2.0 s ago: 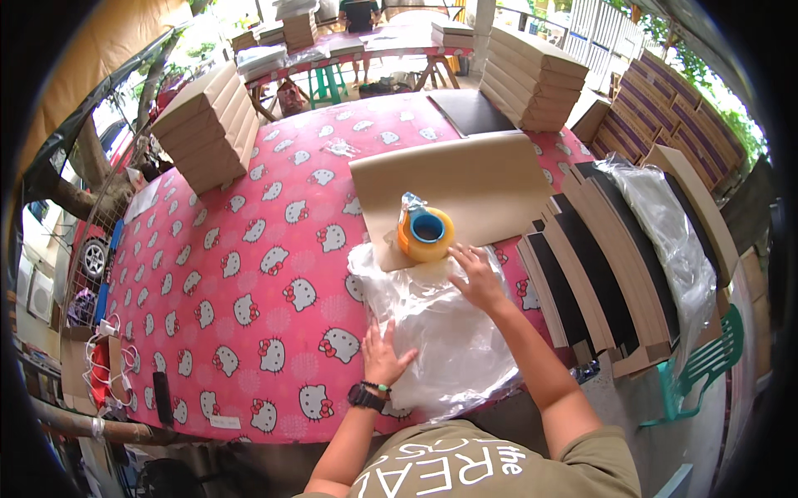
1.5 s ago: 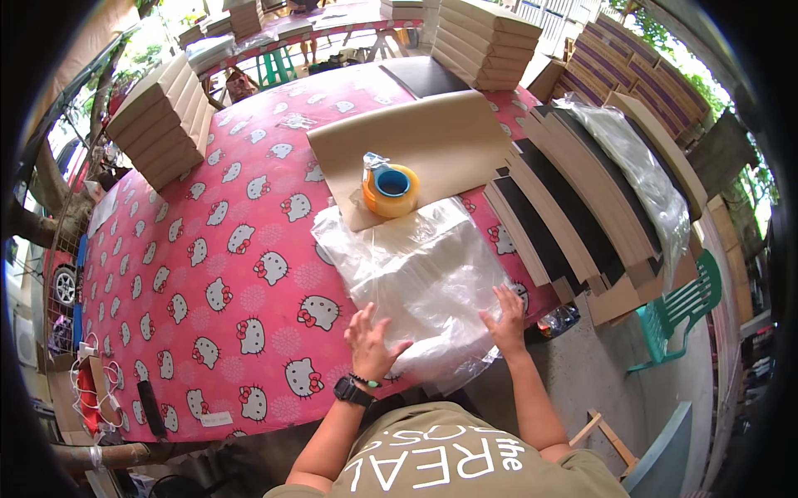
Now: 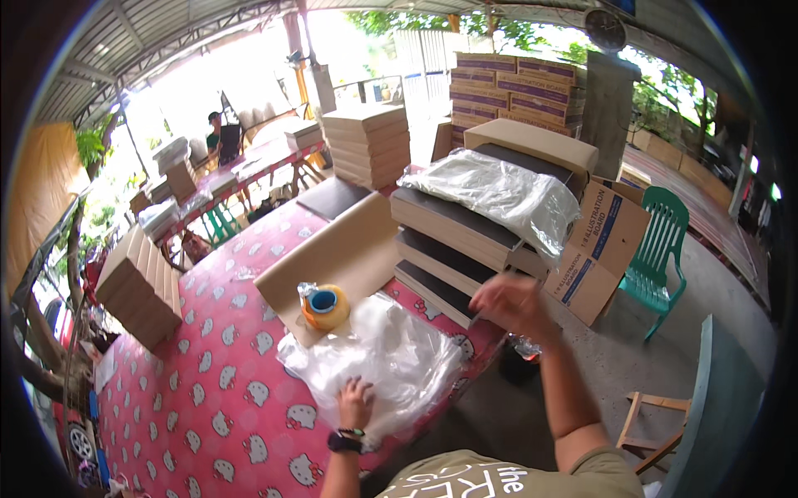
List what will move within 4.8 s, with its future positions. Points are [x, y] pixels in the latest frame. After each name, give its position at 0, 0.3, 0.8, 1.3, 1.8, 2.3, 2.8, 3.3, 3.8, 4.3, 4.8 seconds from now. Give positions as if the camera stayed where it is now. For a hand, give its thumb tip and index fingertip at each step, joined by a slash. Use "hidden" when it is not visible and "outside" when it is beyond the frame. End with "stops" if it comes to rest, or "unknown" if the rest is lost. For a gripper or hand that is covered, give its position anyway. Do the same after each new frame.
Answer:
flat pack of clear plastic bags: [499, 193] [488, 183] [540, 132] [537, 122] [540, 139] stops
stack of black illustration boards: [476, 208] [476, 208] [476, 208] [476, 208] [482, 203] [500, 222] [515, 249] [423, 348] [230, 442] [246, 480] [246, 483]
left hand: [366, 396]/[362, 385] [376, 403]/[372, 393] [379, 394]/[370, 379] [398, 356]/[381, 345] [377, 217]/[370, 209] [404, 247]/[403, 246] [469, 261]/[472, 266] [365, 403]/[377, 403] [237, 492]/[208, 475] unknown
right hand: [477, 305]/[474, 299] [499, 211]/[499, 201] [588, 81]/[589, 85] [521, 149]/[525, 133] [569, 203]/[566, 193] [585, 231]/[570, 229] [586, 233]/[570, 229] [471, 349]/[474, 333] [283, 451]/[266, 420] [282, 475]/[265, 446] [273, 475]/[256, 443]

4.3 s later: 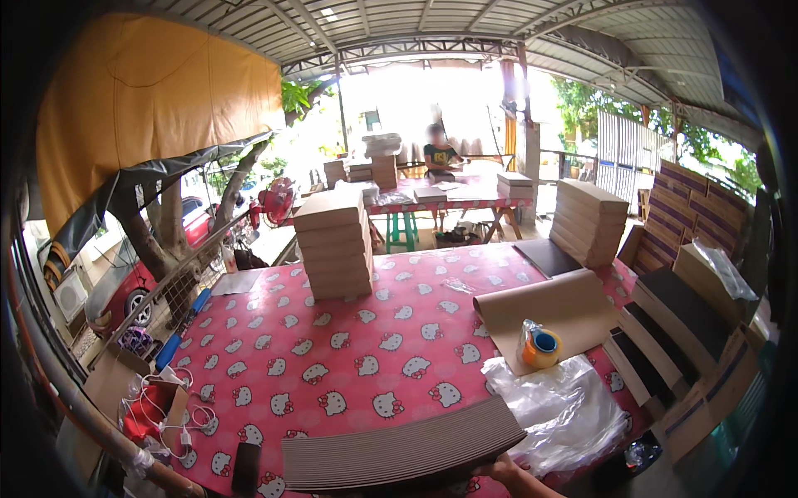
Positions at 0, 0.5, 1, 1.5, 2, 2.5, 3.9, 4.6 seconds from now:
stack of black illustration boards: [401, 467] [401, 470] [386, 463] [402, 462] [401, 456] [402, 432] [377, 446] [424, 409]
right hand: [469, 474]/[465, 443] [465, 471]/[463, 437] [458, 470]/[457, 438] [473, 469]/[472, 437] [470, 458]/[474, 428] [468, 441]/[478, 406] [442, 451]/[451, 416] [480, 429]/[484, 401]

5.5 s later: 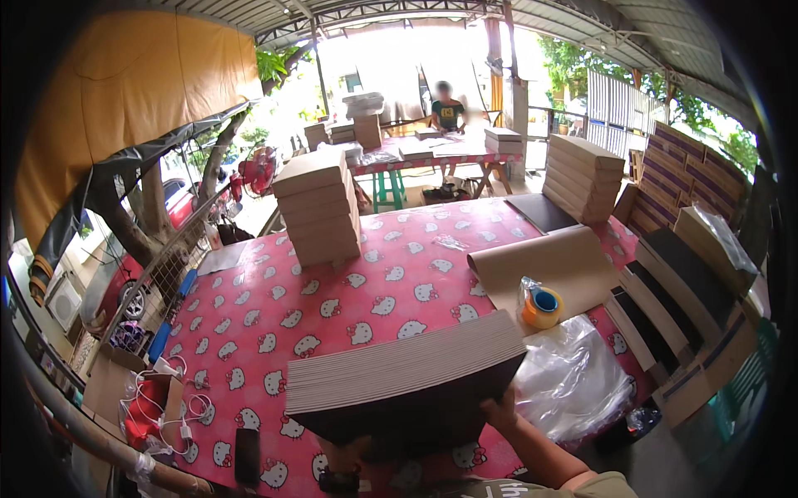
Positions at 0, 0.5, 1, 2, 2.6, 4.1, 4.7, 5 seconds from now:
stack of black illustration boards: [405, 396] [379, 383] [336, 398] [376, 393] [380, 409] [404, 359] [389, 481] outside
left hand: [367, 439]/[333, 413] [333, 421]/[312, 400] [329, 424]/[314, 403] [340, 418]/[321, 398] [332, 432]/[308, 409] [371, 439]/[338, 418] outside outside
right hand: [468, 404]/[474, 373] [448, 390]/[466, 343] [400, 418]/[424, 343] [449, 403]/[469, 358] [453, 414]/[470, 368] [471, 370]/[471, 366] [387, 414]/[385, 400] [482, 386]/[477, 378]

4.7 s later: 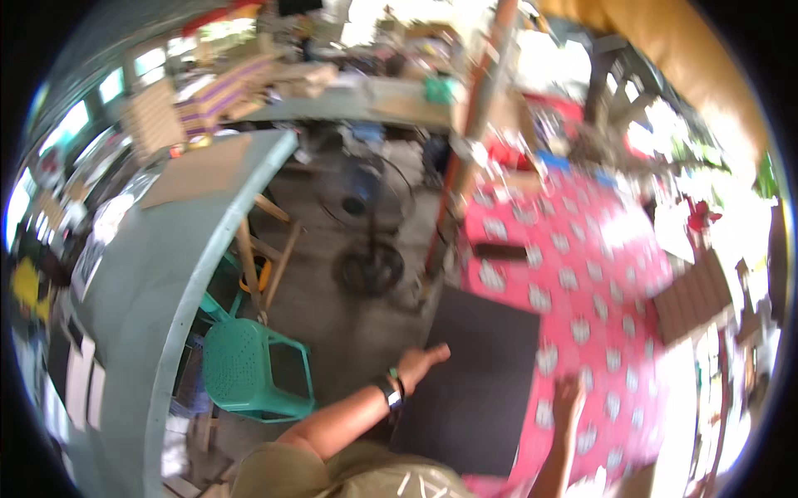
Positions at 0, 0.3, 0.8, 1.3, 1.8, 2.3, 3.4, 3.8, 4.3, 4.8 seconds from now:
stack of black illustration boards: [471, 380] [456, 384] [494, 377] [494, 377] [487, 376] [486, 382] [528, 392] stops
left hand: [442, 349]/[438, 353] [418, 349]/[423, 357] [448, 363]/[453, 370] [447, 367]/[452, 373] [443, 372]/[450, 378] [414, 299]/[421, 318] [466, 397]/[457, 413] [424, 388]/[425, 396] [357, 365]/[353, 354] [292, 410]/[282, 395]
right hand: [554, 379]/[564, 377] [558, 465]/[565, 461] outside [573, 413]/[576, 411] [574, 396]/[565, 394] [508, 485]/[514, 476] [561, 456]/[557, 454] [513, 476]/[530, 476] [514, 483]/[533, 481] [503, 457]/[509, 449]

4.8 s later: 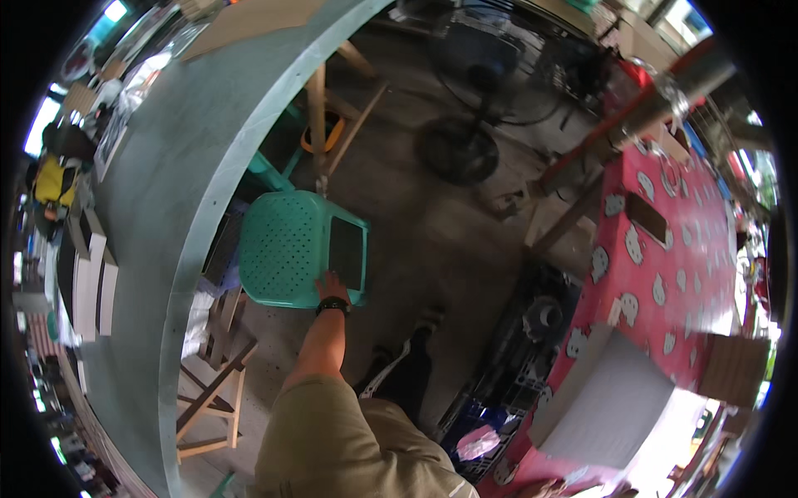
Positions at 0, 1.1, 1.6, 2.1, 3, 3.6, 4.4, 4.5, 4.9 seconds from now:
green plastic stool: [293, 249] [367, 312] [368, 329] [400, 309] [423, 270] [457, 305] [457, 342] [462, 353] [462, 353]
left hand: [347, 307]/[339, 284] [420, 360]/[421, 345] [420, 338]/[423, 326] [436, 344]/[440, 335] [448, 310]/[453, 300] [495, 292]/[494, 290] [500, 302]/[505, 301] [514, 300]/[515, 304] [622, 311]/[630, 315]
right hand: [550, 450]/[558, 443] [552, 425]/[564, 420] [549, 460]/[563, 460] [542, 480]/[554, 484] [536, 482]/[553, 486] [528, 462]/[538, 462] [533, 459]/[541, 465] stops

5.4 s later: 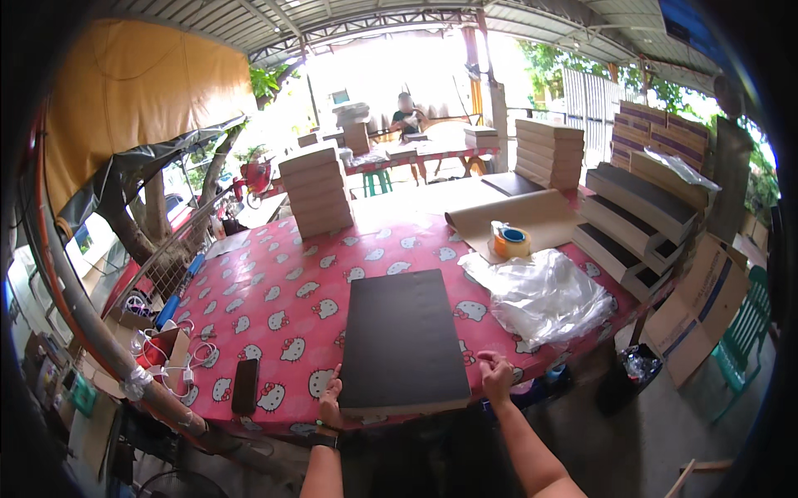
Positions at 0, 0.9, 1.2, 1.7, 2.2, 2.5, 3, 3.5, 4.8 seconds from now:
stack of black illustration boards: [401, 340] [407, 342] [405, 343] [392, 343] [400, 340] [400, 340] [397, 343] [397, 393] [401, 412]
left hand: [334, 382]/[341, 367] [343, 386]/[345, 374] [345, 382]/[350, 372] [329, 381]/[337, 374] [342, 399]/[339, 390] [340, 404]/[341, 398] [342, 409]/[336, 398] [330, 471]/[335, 465] [384, 473]/[369, 451]
right hand: [481, 362]/[479, 354] [471, 369]/[466, 350] [467, 372]/[465, 351] [455, 362]/[450, 349] [468, 384]/[463, 377] [469, 384]/[465, 377] [463, 388]/[462, 382] [477, 453]/[476, 441] [450, 456]/[452, 427]

